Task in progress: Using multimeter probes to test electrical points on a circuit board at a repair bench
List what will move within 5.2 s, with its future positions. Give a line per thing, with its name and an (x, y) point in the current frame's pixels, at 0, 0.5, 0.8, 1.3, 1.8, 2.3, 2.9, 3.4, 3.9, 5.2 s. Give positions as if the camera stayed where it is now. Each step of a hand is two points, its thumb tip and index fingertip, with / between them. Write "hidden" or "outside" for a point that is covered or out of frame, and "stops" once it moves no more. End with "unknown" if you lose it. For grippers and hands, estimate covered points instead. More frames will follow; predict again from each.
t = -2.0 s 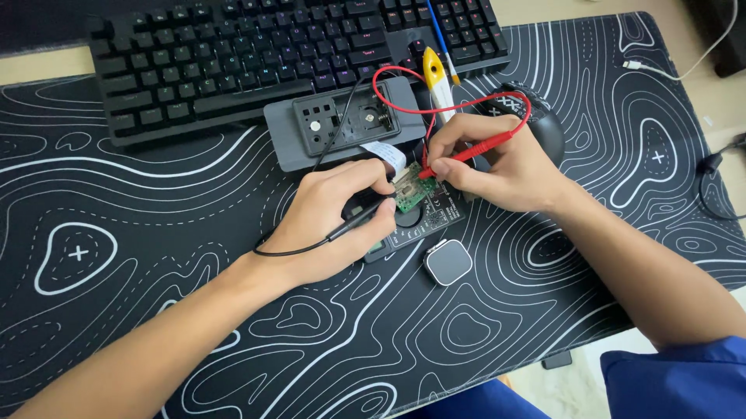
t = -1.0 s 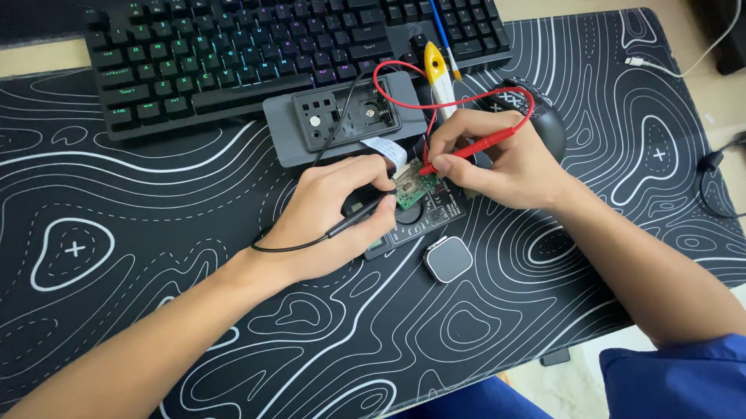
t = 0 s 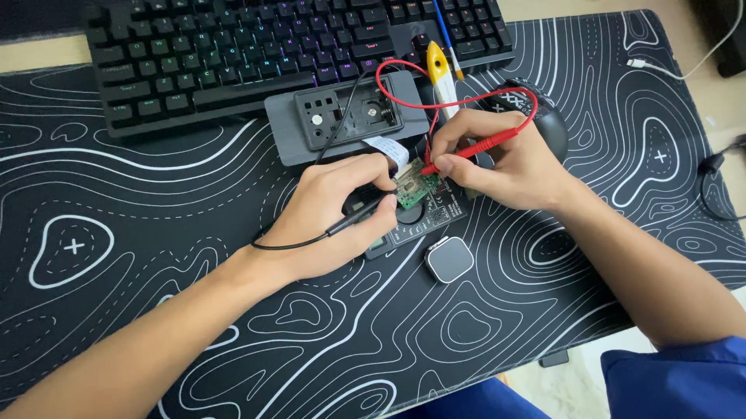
red multimeter probe: (470, 151) (470, 151) (470, 152) (469, 151) (470, 154) (470, 155) (468, 160) (462, 167) (465, 161) (464, 162)
left hand: (390, 200)/(382, 200) (392, 199)/(386, 200) (391, 200)/(383, 202) (393, 198)/(389, 198) (391, 199)/(387, 199) (395, 204)/(390, 202) stops
right hand: (437, 159)/(435, 161) (438, 158)/(436, 161) (438, 158)/(437, 159) (437, 158)/(435, 160) (438, 161)/(436, 163) (437, 160)/(436, 162) (436, 163)/(435, 167) (428, 170)/(426, 175) (433, 165)/(431, 170) (431, 166)/(429, 170)

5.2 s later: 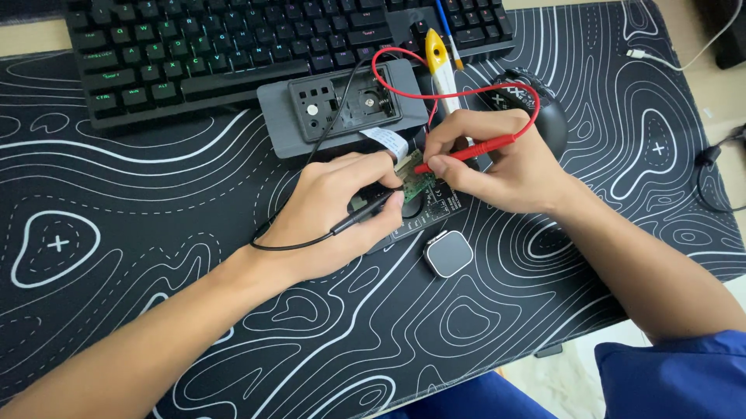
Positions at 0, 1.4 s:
red multimeter probe: (465, 154) (471, 138)
right hand: (430, 158)/(429, 162) (437, 144)/(437, 149)

